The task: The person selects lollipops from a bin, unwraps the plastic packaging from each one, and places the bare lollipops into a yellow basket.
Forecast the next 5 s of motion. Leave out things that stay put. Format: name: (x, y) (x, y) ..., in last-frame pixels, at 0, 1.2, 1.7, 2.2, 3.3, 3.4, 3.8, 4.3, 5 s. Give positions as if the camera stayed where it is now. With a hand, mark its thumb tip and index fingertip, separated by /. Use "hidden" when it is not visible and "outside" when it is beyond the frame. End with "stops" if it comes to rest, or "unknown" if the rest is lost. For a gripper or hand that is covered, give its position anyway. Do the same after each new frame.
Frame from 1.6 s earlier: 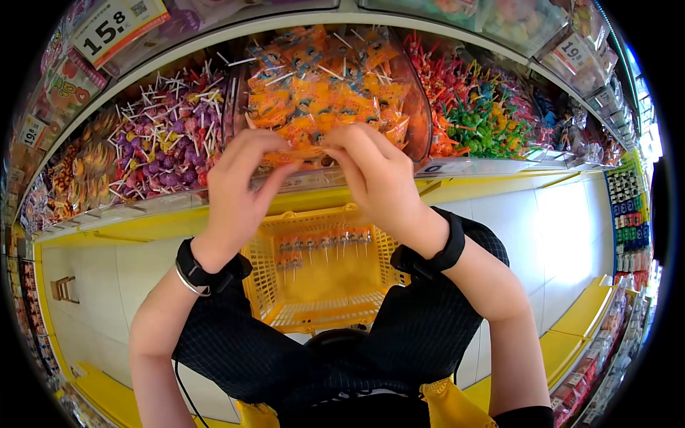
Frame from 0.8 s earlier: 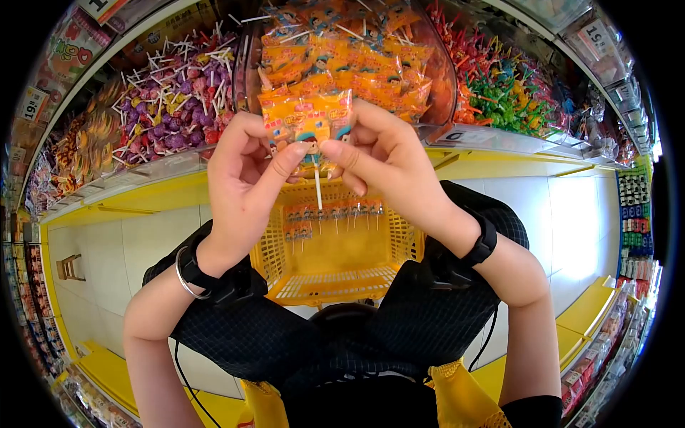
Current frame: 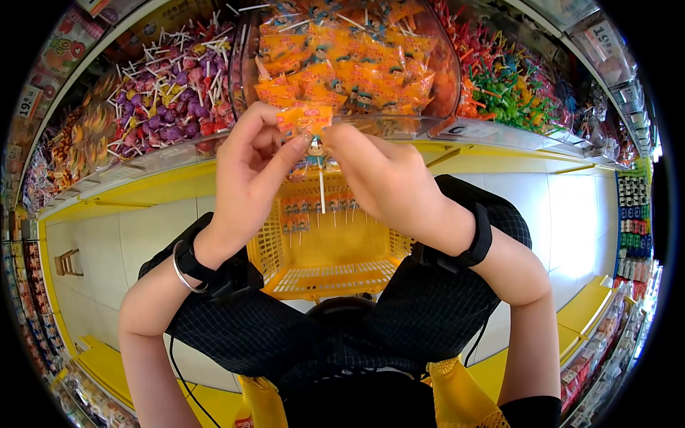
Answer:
orange-wrapped lollipop: (310, 137) (312, 168) (321, 207) (315, 227) hidden hidden (318, 223) stops
orange-wrapped lollipop: hidden hidden hidden hidden hidden hidden hidden (404, 92) (337, 176)
left hand: (301, 135)/(291, 125) (311, 167)/(307, 154) (324, 223)/(319, 217) (313, 224)/(310, 223) (333, 218)/(332, 213) (331, 215)/(333, 208) (317, 192)/(324, 182) (317, 190)/(326, 180) (333, 186)/(330, 155)
right hand: (340, 162)/(335, 141) (333, 186)/(320, 177) (343, 233)/(337, 232) (414, 179)/(399, 169) (405, 113)/(397, 101) (411, 99)/(404, 83) (411, 101)/(410, 74) (408, 80)/(410, 74) (341, 161)/(352, 136)

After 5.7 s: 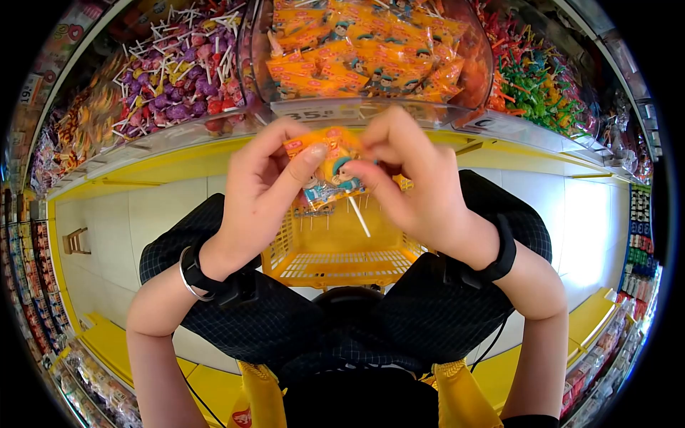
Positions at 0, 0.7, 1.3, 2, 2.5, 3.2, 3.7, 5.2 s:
orange-wrapped lollipop: (330, 166) (346, 163) (359, 190) (330, 207) (340, 207) stops
left hand: (319, 150)/(321, 141) (331, 163)/(339, 138) (348, 194)/(338, 167) (328, 204)/(325, 199) (337, 204)/(329, 207) (351, 204)/(345, 200) (315, 120)/(333, 109) (320, 143)/(308, 121)
right hand: (348, 168)/(364, 146) (361, 155)/(378, 150) (377, 181)/(380, 171) (432, 179)/(420, 158) (436, 178)/(420, 153) (417, 93)/(413, 89) (393, 77)/(383, 59) (325, 126)/(337, 108)

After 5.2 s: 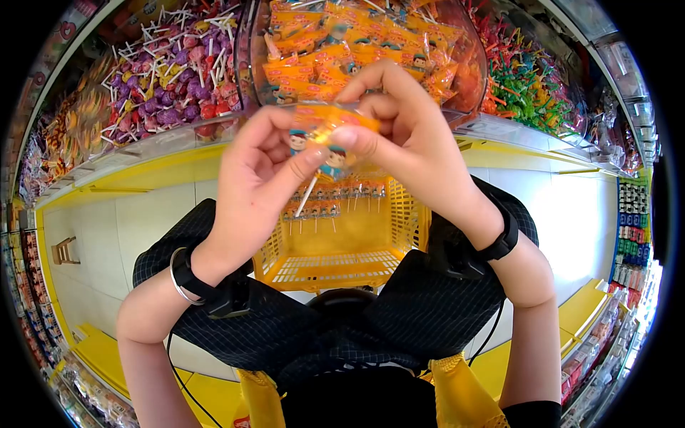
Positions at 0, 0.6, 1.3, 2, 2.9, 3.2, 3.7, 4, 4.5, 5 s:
orange-wrapped lollipop: (323, 139) (315, 131) (331, 121) (334, 143) (338, 142) (344, 161) (336, 213) (331, 211) (339, 211) (344, 218)
left hand: (325, 149)/(312, 127) (315, 139)/(312, 135) (310, 134)/(304, 100) (312, 147)/(320, 94) (320, 143)/(310, 139) (323, 161)/(313, 161) (329, 215)/(327, 209) (328, 209)/(326, 202) (338, 212)/(334, 210) (346, 217)/(342, 215)
right hand: (331, 133)/(341, 113) (340, 147)/(351, 132) (349, 143)/(342, 119) (351, 142)/(341, 93) (359, 139)/(350, 111) (355, 168)/(349, 147) (401, 188)/(402, 174) (433, 161)/(426, 148) (457, 168)/(444, 142) (449, 167)/(439, 142)

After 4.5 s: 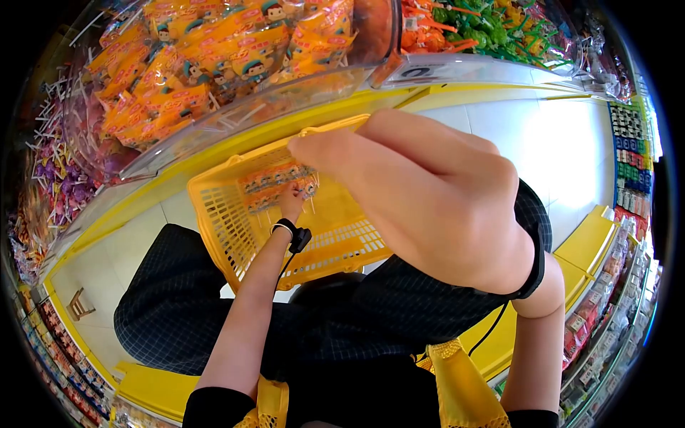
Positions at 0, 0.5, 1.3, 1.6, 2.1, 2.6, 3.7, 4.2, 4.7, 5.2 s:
left hand: (304, 190)/(300, 188) (315, 192)/(309, 191) (308, 184)/(303, 186) (310, 183)/(304, 177) (310, 186)/(306, 180) (315, 180)/(311, 171) (315, 185)/(311, 170) (312, 188)/(302, 170) (312, 194)/(303, 171) (309, 187)/(302, 173)
right hand: (371, 172)/(327, 144) (355, 176)/(314, 148) (365, 178)/(314, 145) (355, 188)/(326, 144) (350, 211)/(357, 184) (345, 214)/(348, 181) (362, 187)/(355, 157) (361, 172)/(311, 134) (364, 175)/(312, 136) (354, 158)/(301, 134)

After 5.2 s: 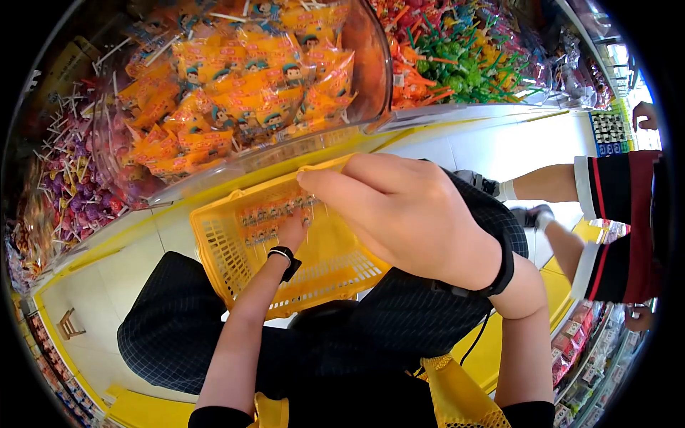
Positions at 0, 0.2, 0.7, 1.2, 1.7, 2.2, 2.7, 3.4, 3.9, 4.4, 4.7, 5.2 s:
orange-wrapped lollipop: (304, 221) (302, 227) (290, 255) (290, 255) (290, 255) hidden hidden hidden hidden hidden hidden hidden
orange-wrapped lollipop: hidden hidden (206, 131) (185, 119) (241, 257) (282, 287) (298, 278) (268, 270) (273, 261) (279, 262) (270, 261) (279, 261)
left hand: (304, 222)/(297, 210) (308, 219)/(308, 210) (261, 288)/(263, 268) (155, 251)/(149, 222) (213, 245)/(209, 229) (267, 289)/(256, 265) (282, 266)/(271, 257) (261, 255)/(253, 243) (257, 251)/(248, 237) (261, 245)/(252, 229) (259, 252)/(248, 233) (255, 257)/(243, 248)
right hand: (353, 194)/(317, 176) (327, 152)/(302, 142) (213, 131)/(210, 118) (211, 88)/(213, 83) (235, 227)/(237, 217) (275, 251)/(284, 241) (293, 248)/(298, 234) (281, 280)/(261, 249) (285, 270)/(257, 232) (283, 275)/(250, 237) (280, 274)/(248, 226) (283, 262)/(280, 233)

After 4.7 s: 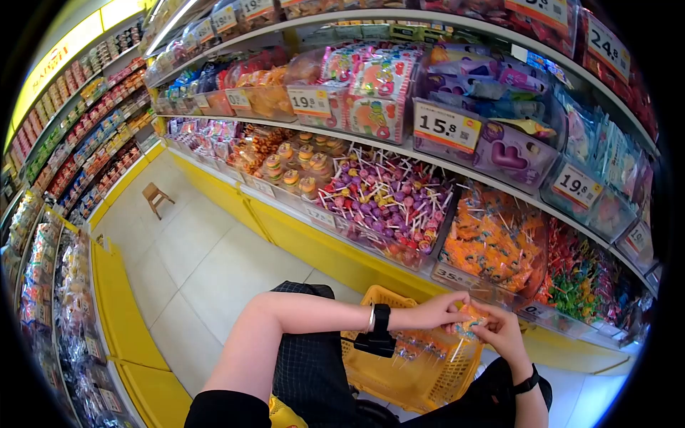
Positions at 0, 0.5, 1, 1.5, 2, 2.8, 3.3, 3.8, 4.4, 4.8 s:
orange-wrapped lollipop: (468, 321) (493, 317) (516, 317) (521, 317) (514, 317) (473, 329) (490, 328) (474, 331) (487, 325) (485, 324)
left hand: (468, 314)/(465, 307) (469, 313)/(467, 307) (465, 326)/(466, 308) (460, 323)/(459, 310) (462, 321)/(462, 308) (456, 327)/(458, 322) (409, 345)/(414, 330) (413, 356)/(416, 348) (419, 355)/(410, 356) (411, 368)/(399, 369)
right hand: (473, 325)/(474, 301) (470, 326)/(469, 318) (471, 321)/(472, 314) (471, 321)/(476, 316) (473, 321)/(484, 315) (471, 330)/(480, 326) (488, 336)/(493, 331) (505, 343)/(506, 334) (503, 342)/(506, 333) (499, 341)/(505, 333)

